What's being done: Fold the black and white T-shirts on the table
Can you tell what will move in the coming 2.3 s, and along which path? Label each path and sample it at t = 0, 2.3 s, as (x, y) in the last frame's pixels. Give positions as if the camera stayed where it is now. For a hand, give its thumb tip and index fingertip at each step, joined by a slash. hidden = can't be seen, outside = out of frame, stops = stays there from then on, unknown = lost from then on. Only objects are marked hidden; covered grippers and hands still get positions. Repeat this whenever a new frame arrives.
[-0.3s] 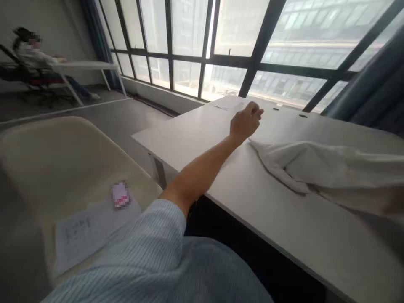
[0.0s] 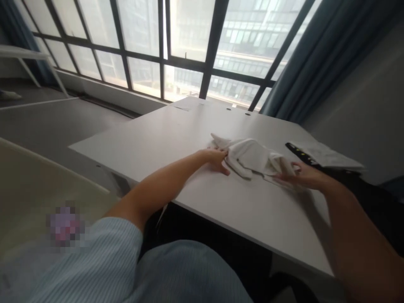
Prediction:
large white garment: (256, 160) (141, 133)
large plain black garment: (369, 198) outside
left hand: (229, 176)/(229, 157) (178, 131)/(174, 130)
right hand: (278, 172)/(287, 167) (399, 170)/outside

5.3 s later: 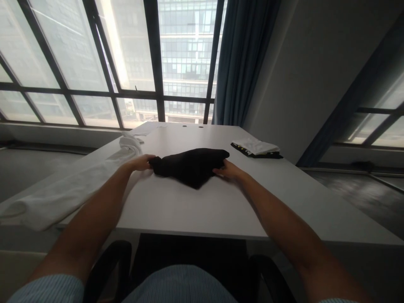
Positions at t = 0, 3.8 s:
large plain black garment: (191, 166) (96, 160)
white T-shirt: (256, 146) (194, 177)
left hand: (157, 169)/(158, 163) (178, 168)/(176, 167)
right hand: (214, 170)/(216, 160) (207, 164)/(208, 168)

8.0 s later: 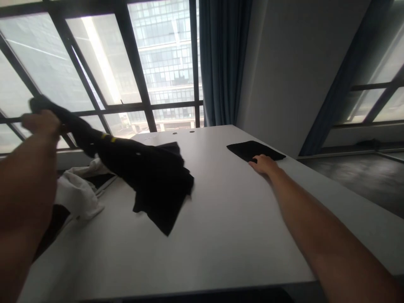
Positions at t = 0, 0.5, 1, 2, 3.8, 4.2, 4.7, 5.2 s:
black T-shirt with yellow and white print: hidden hidden (116, 156) (93, 172) stops
black Nike T-shirt: (254, 151) (252, 151) (227, 163) (197, 167) hidden (126, 184) (110, 187) (91, 190)
right hand: (249, 161)/(253, 158) (249, 157)/(251, 160) (226, 164)/(228, 166) unknown

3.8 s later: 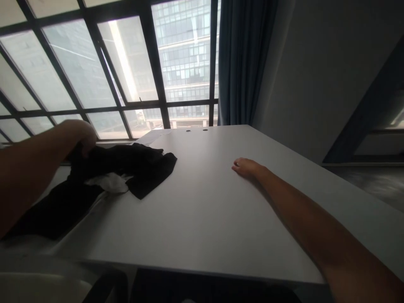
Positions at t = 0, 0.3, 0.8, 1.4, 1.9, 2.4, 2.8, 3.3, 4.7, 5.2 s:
black Nike T-shirt: hidden (144, 174) (131, 175) (116, 177) (131, 149) (206, 186) (206, 189) (198, 167) (209, 166) (210, 184)
right hand: (232, 168)/(234, 168) (232, 168)/(233, 167) (232, 166)/(234, 165) (232, 166)/(233, 166) (235, 172)/(233, 170) (237, 174)/(231, 162) (238, 176)/(233, 173) (256, 165)/(256, 165) (284, 152)/(280, 148) (312, 136)/(285, 141)

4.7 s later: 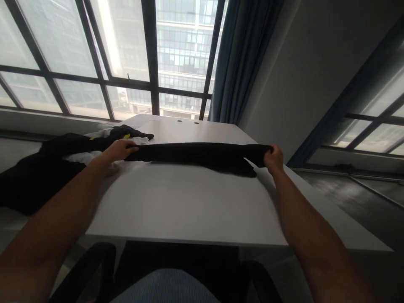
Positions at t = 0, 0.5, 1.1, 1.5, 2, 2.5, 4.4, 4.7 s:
black Nike T-shirt: (201, 156) (198, 173) (199, 183) (198, 185) (198, 191) (191, 193) (198, 164) (201, 163)
left hand: (139, 148)/(136, 148) (125, 133)/(127, 133) (155, 177)/(163, 159) (137, 186)/(150, 166) (160, 171)/(159, 165) (162, 163)/(161, 155) unknown
right hand: (265, 151)/(262, 147) (289, 139)/(267, 141) (227, 166)/(227, 167) (242, 170)/(244, 168) (244, 162)/(244, 162) (242, 133)/(244, 127) (250, 172)/(243, 165) (266, 179)/(253, 169)

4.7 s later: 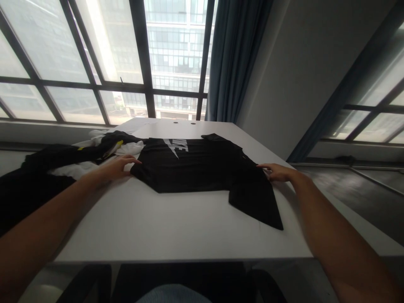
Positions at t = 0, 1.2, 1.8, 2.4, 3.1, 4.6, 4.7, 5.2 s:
left hand: (135, 174)/(140, 165) (138, 170)/(142, 167) (148, 177)/(149, 175) (131, 185)/(134, 179) (142, 156)/(139, 158) (142, 172)/(139, 165) stops
right hand: (267, 180)/(254, 170) (253, 177)/(253, 175) (253, 176)/(248, 175) (249, 184)/(241, 181) (247, 169)/(248, 171) (252, 160)/(252, 154) (253, 159)/(254, 154) (252, 168)/(253, 165)

